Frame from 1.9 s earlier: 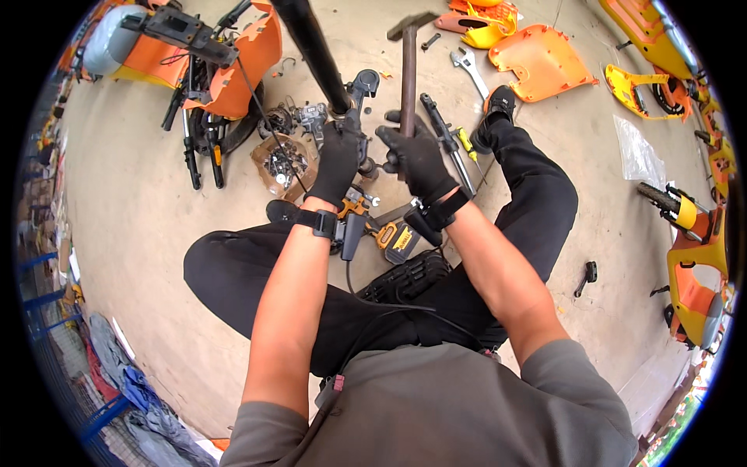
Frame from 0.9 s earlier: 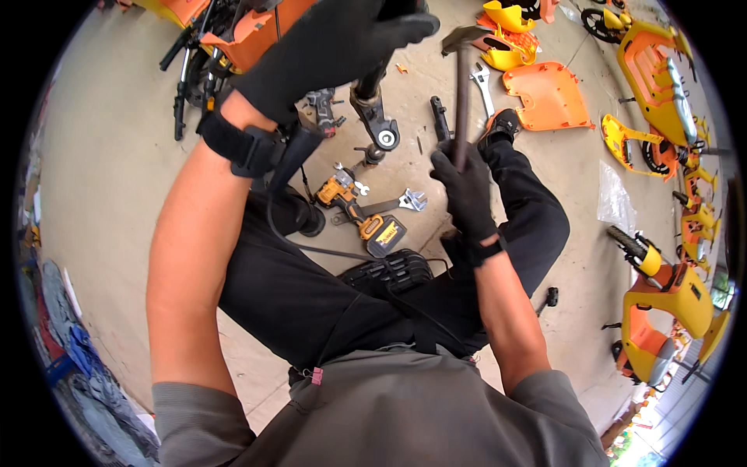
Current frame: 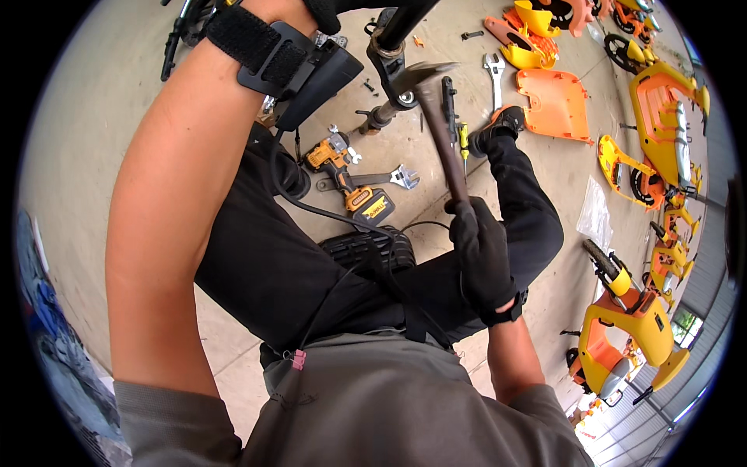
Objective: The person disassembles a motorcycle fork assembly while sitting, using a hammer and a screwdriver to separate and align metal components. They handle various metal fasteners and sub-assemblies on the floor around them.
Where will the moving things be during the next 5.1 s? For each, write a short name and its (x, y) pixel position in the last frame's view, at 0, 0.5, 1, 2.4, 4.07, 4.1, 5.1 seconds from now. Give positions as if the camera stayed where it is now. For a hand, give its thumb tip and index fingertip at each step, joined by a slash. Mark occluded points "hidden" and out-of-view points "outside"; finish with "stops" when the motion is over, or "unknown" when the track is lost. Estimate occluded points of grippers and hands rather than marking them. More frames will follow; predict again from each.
hammer with brown handle: (444, 142) (441, 148) (452, 160) (460, 142) (473, 143) (475, 143) (445, 144)
black fork assembly with steering stem: (388, 51) (395, 54) (405, 56) stops
right hand: (460, 208)/(453, 211) (458, 212)/(454, 217) (467, 226)/(461, 227) (474, 208)/(461, 215) (476, 216)/(460, 219) (476, 214)/(460, 217) (459, 210)/(453, 211)

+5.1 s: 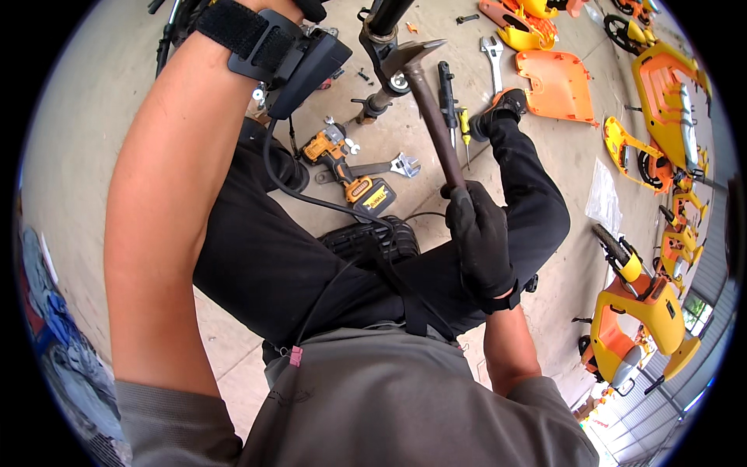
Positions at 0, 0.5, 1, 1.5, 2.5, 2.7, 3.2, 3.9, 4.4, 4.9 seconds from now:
hammer with brown handle: (435, 124) (437, 122) (464, 118) (466, 116) (452, 121) (442, 120) (471, 111) (457, 121) stops
black fork assembly with steering stem: (378, 35) (381, 34) (382, 35) (380, 31) (392, 35) (386, 32) (388, 32) (402, 37) (388, 36) (393, 36)
right hand: (455, 192)/(449, 194) (460, 190)/(450, 195) (470, 190)/(455, 196) (480, 182)/(457, 193) (468, 183)/(456, 191) (459, 182)/(451, 186) (480, 182)/(461, 191) (471, 186)/(461, 193) stops

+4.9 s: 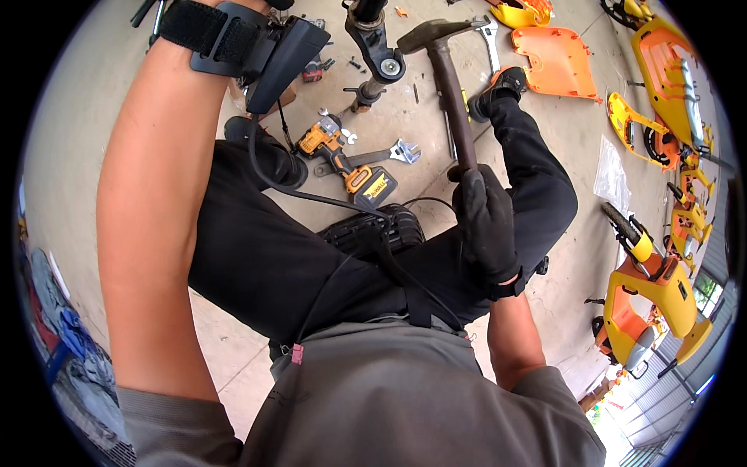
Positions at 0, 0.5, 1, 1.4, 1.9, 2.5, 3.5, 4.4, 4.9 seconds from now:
hammer with brown handle: (455, 105) (459, 104) (437, 105) (452, 104) (453, 109) (450, 129) (455, 109) (452, 105) (453, 132)
right hand: (469, 173)/(455, 180) (476, 172)/(459, 181) (461, 171)/(451, 180) (469, 173)/(458, 181) (471, 178)/(457, 187) (467, 194)/(457, 195) (477, 170)/(461, 178) (473, 175)/(458, 182) (471, 191)/(459, 196)

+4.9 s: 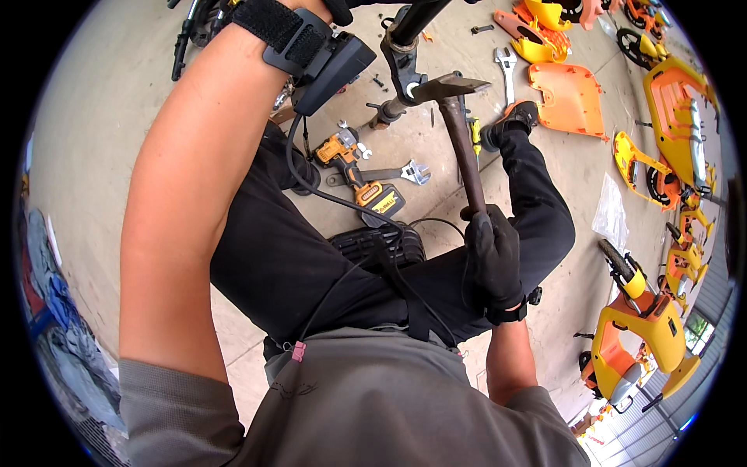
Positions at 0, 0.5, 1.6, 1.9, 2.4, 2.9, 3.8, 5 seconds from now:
hammer with brown handle: (465, 156) (442, 138) (459, 138) (451, 104) (405, 128) (425, 135) stops
black fork assembly with steering stem: (399, 44) (398, 48) (407, 45) (427, 34) (418, 26) (445, 45) (547, 59) (525, 50)
right hand: (478, 213)/(466, 217) (464, 198)/(458, 201) (474, 201)/(460, 208) (457, 141)/(464, 148) (400, 157)/(409, 144) (364, 129)/(370, 122) (420, 121)/(430, 101) (578, 101)/(545, 70)

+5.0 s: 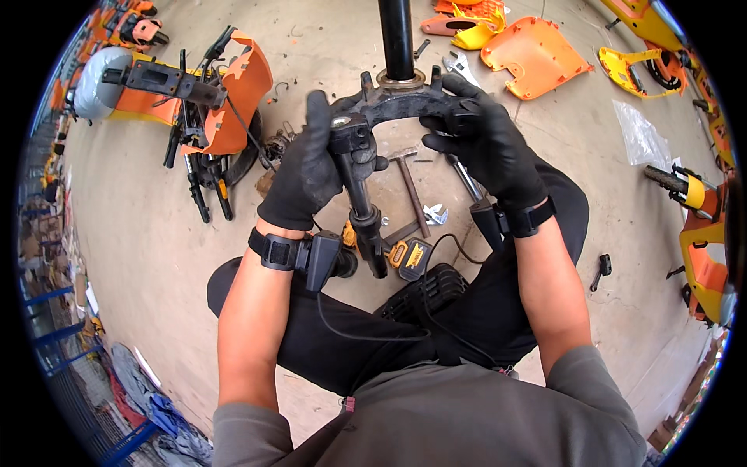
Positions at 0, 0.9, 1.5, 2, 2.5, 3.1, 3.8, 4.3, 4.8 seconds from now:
black fork assembly with steering stem: (400, 91) (403, 106) (443, 86) (442, 89) (441, 87) (448, 81) (447, 84) (418, 83) (371, 110)
left hand: (316, 99)/(369, 98) (330, 108)/(378, 125) (388, 243)/(393, 212) (392, 234)/(389, 212) (379, 233)/(392, 209) (385, 236)/(393, 206) (394, 239)/(394, 212) (392, 212)/(390, 198) (376, 188)/(375, 184)
right hand: (477, 93)/(442, 83) (425, 128)/(422, 119) (462, 98)/(459, 104) (463, 98)/(457, 109) (463, 97)/(461, 108) (469, 97)/(466, 103) (467, 98)/(461, 103) (438, 111)/(435, 99) (396, 128)/(387, 97)

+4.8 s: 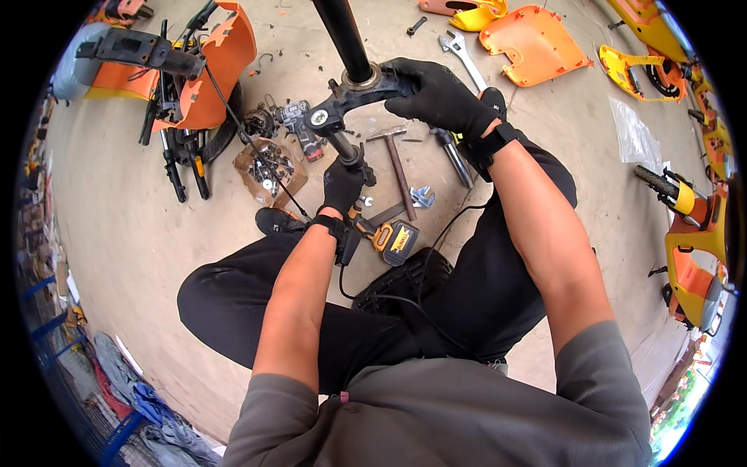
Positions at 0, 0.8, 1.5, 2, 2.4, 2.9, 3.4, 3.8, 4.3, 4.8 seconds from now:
black fork assembly with steering stem: (362, 84) (364, 110) (365, 110) (364, 106) (334, 118) (332, 112) (333, 113) (340, 109) (346, 109) (359, 108)
single black and chrome fork leg: (449, 146) (449, 146) (449, 146) (449, 146) (449, 146) (460, 96) (452, 104) (456, 113) (421, 215) (395, 308)
left hand: (362, 167)/(360, 163) (327, 179)/(323, 148) (369, 154)/(357, 127) (363, 149)/(353, 125) (340, 159)/(330, 145) (339, 151)/(333, 138) (341, 152)/(338, 137) (344, 150)/(334, 135) (349, 153)/(338, 131) (361, 150)/(352, 131)
right hand: (391, 104)/(383, 70) (390, 115)/(369, 90) (393, 120)/(375, 89) (472, 90)/(473, 91) (437, 134)/(444, 141) (452, 150)/(458, 155) (451, 182)/(455, 179) (468, 136)/(477, 135) (467, 121)/(475, 110) (444, 157)/(448, 149)

